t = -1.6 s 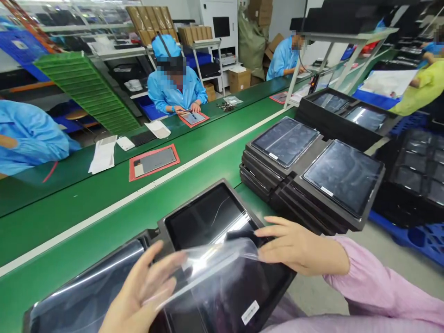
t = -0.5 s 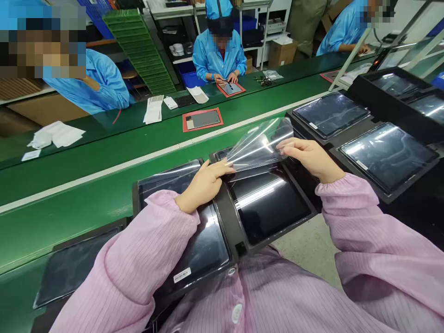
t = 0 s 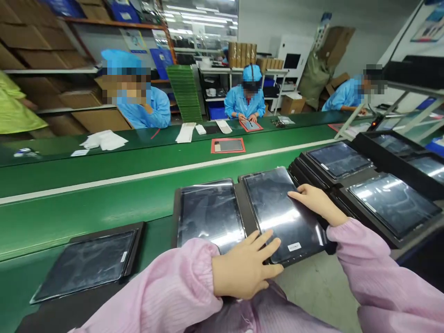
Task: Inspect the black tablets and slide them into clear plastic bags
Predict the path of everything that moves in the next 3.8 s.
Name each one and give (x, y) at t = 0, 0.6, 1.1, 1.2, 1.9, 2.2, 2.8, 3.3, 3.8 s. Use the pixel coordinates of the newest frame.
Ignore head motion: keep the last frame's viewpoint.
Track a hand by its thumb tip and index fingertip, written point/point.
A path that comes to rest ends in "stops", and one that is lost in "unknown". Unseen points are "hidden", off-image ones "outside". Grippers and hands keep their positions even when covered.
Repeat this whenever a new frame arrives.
black tablet in clear film: (282, 213) (223, 236) (209, 244) (206, 247) (226, 231) (227, 239) (222, 243) (198, 227) (223, 206)
black tablet in clear film: (210, 222) (210, 222) (184, 232) (212, 159) (235, 200) (236, 205) (228, 208) (204, 199) (235, 173)
left hand: (269, 290)/(284, 273) (190, 232)/(191, 212) (178, 222)/(175, 205) (167, 217)/(178, 200) (165, 271)/(189, 227) (170, 271)/(188, 237) (155, 275)/(174, 240) (139, 250)/(160, 217) (160, 210)/(178, 195)
right hand: (285, 194)/(290, 196) (233, 210)/(241, 211) (216, 216)/(219, 218) (227, 221)/(231, 214) (251, 241)/(245, 209) (253, 244)/(247, 217) (245, 248)/(240, 219) (229, 241)/(230, 210) (241, 201)/(246, 192)

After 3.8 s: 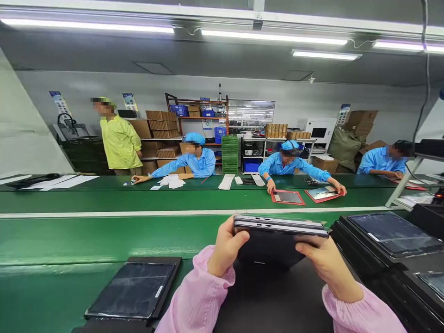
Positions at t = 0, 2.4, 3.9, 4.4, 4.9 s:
black tablet in clear film: (277, 243) (278, 261) (293, 315) (282, 286) (266, 269)
black tablet in clear film: (279, 222) (288, 257) (318, 296) (295, 285) (275, 284)
right hand: (290, 244)/(293, 239) (277, 304)/(279, 226) outside/(292, 249) (268, 223)/(270, 229) (264, 222)/(261, 219)

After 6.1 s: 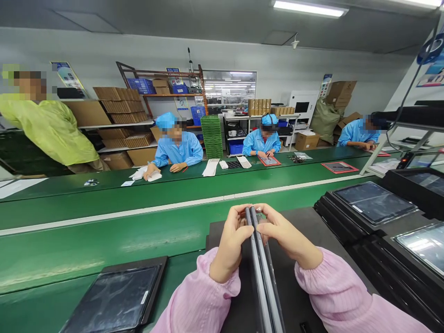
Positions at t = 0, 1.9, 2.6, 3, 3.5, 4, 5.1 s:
black tablet in clear film: (258, 273) (266, 321) (269, 266) (254, 221) (266, 233) (264, 232) (261, 260)
black tablet in clear film: (267, 273) outside (287, 281) (265, 225) (276, 238) (281, 243) (270, 264)
left hand: (252, 227)/(251, 209) (259, 320)/(247, 260) (250, 194)/(257, 182) (239, 175)/(251, 174) (242, 181)/(250, 173) (249, 225)/(245, 199) (242, 189)/(242, 177)
right hand: (256, 229)/(249, 214) (287, 313)/(281, 266) (260, 197)/(244, 186) (249, 180)/(238, 180) (253, 178)/(237, 179) (268, 213)/(262, 179) (253, 190)/(243, 180)

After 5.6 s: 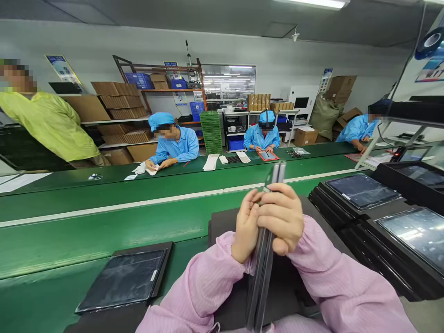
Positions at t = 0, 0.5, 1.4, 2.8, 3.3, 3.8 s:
black tablet in clear film: (259, 254) (255, 202) hidden (244, 248) (251, 249) (245, 244)
black tablet in clear film: (268, 257) (242, 191) (255, 240) (309, 230) stops
left hand: (260, 208)/(262, 196) (259, 237)/(259, 223) (239, 272)/(237, 252) (227, 270)/(228, 256) (231, 278)/(230, 261) (231, 275)/(232, 259)
right hand: (278, 245)/(256, 227) (289, 164)/(275, 172) unknown

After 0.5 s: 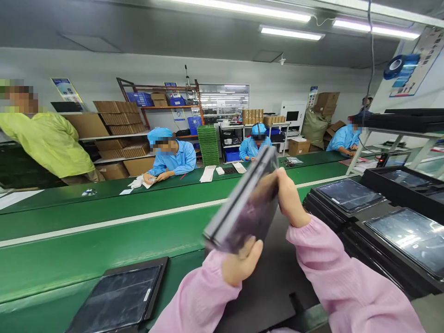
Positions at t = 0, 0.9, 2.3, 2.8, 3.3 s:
black tablet in clear film: (248, 205) hidden (240, 253) (247, 254) (241, 248)
black tablet in clear film: (236, 196) (250, 245) (300, 232) stops
left hand: (253, 239)/(252, 226) (235, 277)/(234, 258) (224, 275)/(224, 262) (228, 284)/(227, 267) (227, 280)/(228, 264)

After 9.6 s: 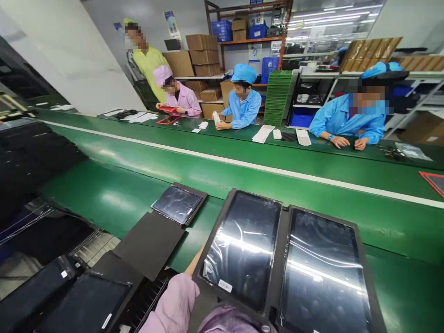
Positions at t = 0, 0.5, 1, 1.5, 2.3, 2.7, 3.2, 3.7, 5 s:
black foam tray: hidden (255, 251) (253, 254) (252, 255) (257, 252) (254, 230) stops
black tablet in clear film: hidden (225, 237) (223, 240) (220, 236) (226, 242) (217, 237) (221, 223) stops

